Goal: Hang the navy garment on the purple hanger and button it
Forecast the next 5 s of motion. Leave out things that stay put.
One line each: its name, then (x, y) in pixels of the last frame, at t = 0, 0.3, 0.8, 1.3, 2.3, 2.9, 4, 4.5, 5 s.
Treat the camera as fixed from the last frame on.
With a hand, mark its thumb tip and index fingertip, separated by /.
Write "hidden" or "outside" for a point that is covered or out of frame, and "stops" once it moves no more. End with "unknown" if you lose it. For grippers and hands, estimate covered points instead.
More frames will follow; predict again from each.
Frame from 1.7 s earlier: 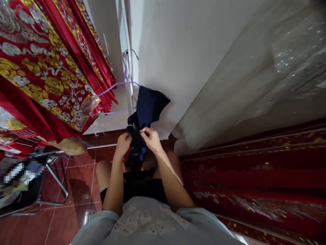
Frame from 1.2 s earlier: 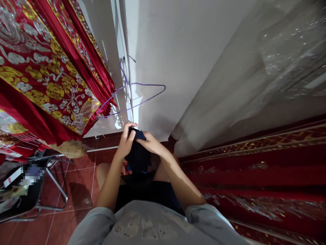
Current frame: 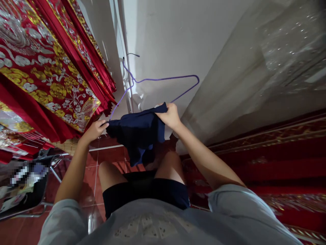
navy garment: (139, 131) (132, 133) (140, 126) (161, 129) (145, 135) (138, 131) (143, 123) (156, 122) (147, 123)
purple wire hanger: (135, 83) (131, 87) (128, 87) (134, 83) (134, 83) (136, 84) (130, 86) stops
left hand: (110, 124)/(106, 128) (104, 115)/(105, 116) (108, 109)/(112, 105) (110, 113)/(108, 104) (132, 138)/(132, 146) (109, 124)/(109, 128) (103, 103)/(107, 104) (113, 99)/(117, 95) (109, 102)/(110, 103)
right hand: (152, 112)/(158, 115) (144, 115)/(149, 118) (164, 98)/(168, 89) (172, 94)/(176, 95) (142, 104)/(138, 102) (152, 110)/(160, 113) (165, 92)/(169, 92) unknown

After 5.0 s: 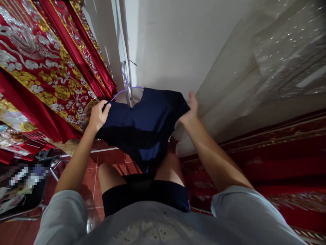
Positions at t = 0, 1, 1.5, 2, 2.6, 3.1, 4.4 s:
navy garment: (147, 124) (125, 159) (134, 121) (130, 120) (140, 119) (142, 117) (138, 118)
purple wire hanger: (129, 88) (137, 116) (129, 72) (134, 86) stops
left hand: (110, 104)/(111, 105) (141, 115)/(140, 103) (118, 125)/(112, 121) (133, 143)/(127, 137) (137, 144)/(137, 141) (139, 142)/(140, 143) (145, 146)/(146, 148)

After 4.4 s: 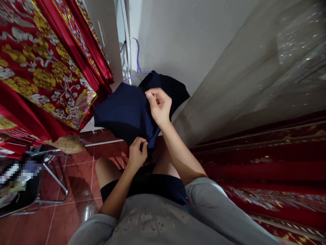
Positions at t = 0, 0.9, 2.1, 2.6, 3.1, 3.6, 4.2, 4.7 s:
navy garment: (139, 112) (143, 119) (138, 114) (144, 112) (137, 145) (139, 133) (137, 129) (137, 133)
purple wire hanger: (139, 74) (139, 74) (139, 74) (139, 74) (139, 74) (139, 74) (148, 68) (144, 70)
left hand: (146, 143)/(147, 145) (142, 96)/(145, 98) (103, 82)/(102, 83) (113, 125)/(110, 128) (135, 120)/(138, 122) (118, 141)/(116, 146) (103, 109)/(98, 116) (117, 93)/(119, 92)
right hand: (149, 93)/(146, 96) (145, 93)/(147, 93) (139, 110)/(142, 114) (139, 121)/(141, 125) unknown

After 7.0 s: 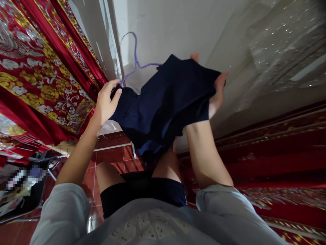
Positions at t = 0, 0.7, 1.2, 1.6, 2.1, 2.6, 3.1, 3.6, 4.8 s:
navy garment: (162, 105) (119, 160) (122, 124) (126, 121) (122, 116) (131, 125) (132, 122) (133, 120) (133, 119)
purple wire hanger: (137, 68) (112, 126) (113, 77) (110, 77) (112, 73) (121, 86) stops
left hand: (122, 90)/(122, 84) (134, 115)/(142, 123) unknown
right hand: (227, 70)/(189, 57) (128, 129)/(131, 104) (138, 99)/(141, 80) (136, 97)/(138, 77) (137, 91)/(140, 75) (148, 104)/(152, 92) (130, 121)/(136, 129) (127, 119)/(127, 126) (134, 141)/(137, 146)

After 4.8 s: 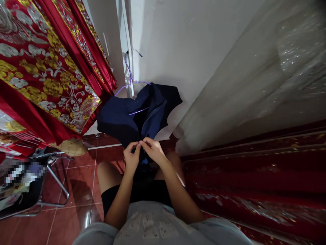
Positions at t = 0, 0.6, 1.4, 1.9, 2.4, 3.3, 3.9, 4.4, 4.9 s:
navy garment: (140, 119) (136, 118) (140, 124) (143, 114) (139, 146) (134, 139) (141, 134) (151, 122) (148, 120)
left hand: (140, 144)/(141, 144) (144, 141)/(145, 143) (122, 95)/(122, 97) unknown
right hand: (140, 142)/(143, 148) (137, 90)/(139, 98) (136, 112)/(138, 115) (136, 120)/(137, 125) (138, 130)/(133, 125) (137, 107)/(140, 112) (162, 103)/(159, 104) unknown

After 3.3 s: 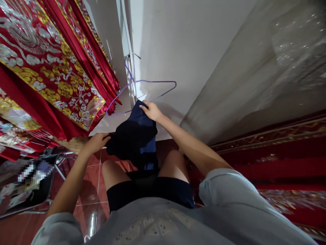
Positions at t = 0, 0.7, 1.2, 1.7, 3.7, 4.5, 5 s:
navy garment: (138, 136) (144, 131) (153, 119) (150, 118) (135, 119) (140, 114) (140, 118)
left hand: (111, 137)/(108, 142) (117, 103)/(120, 102) (108, 99)/(111, 99) (111, 101)/(115, 97) unknown
right hand: (139, 106)/(142, 110) (163, 100)/(161, 102) unknown

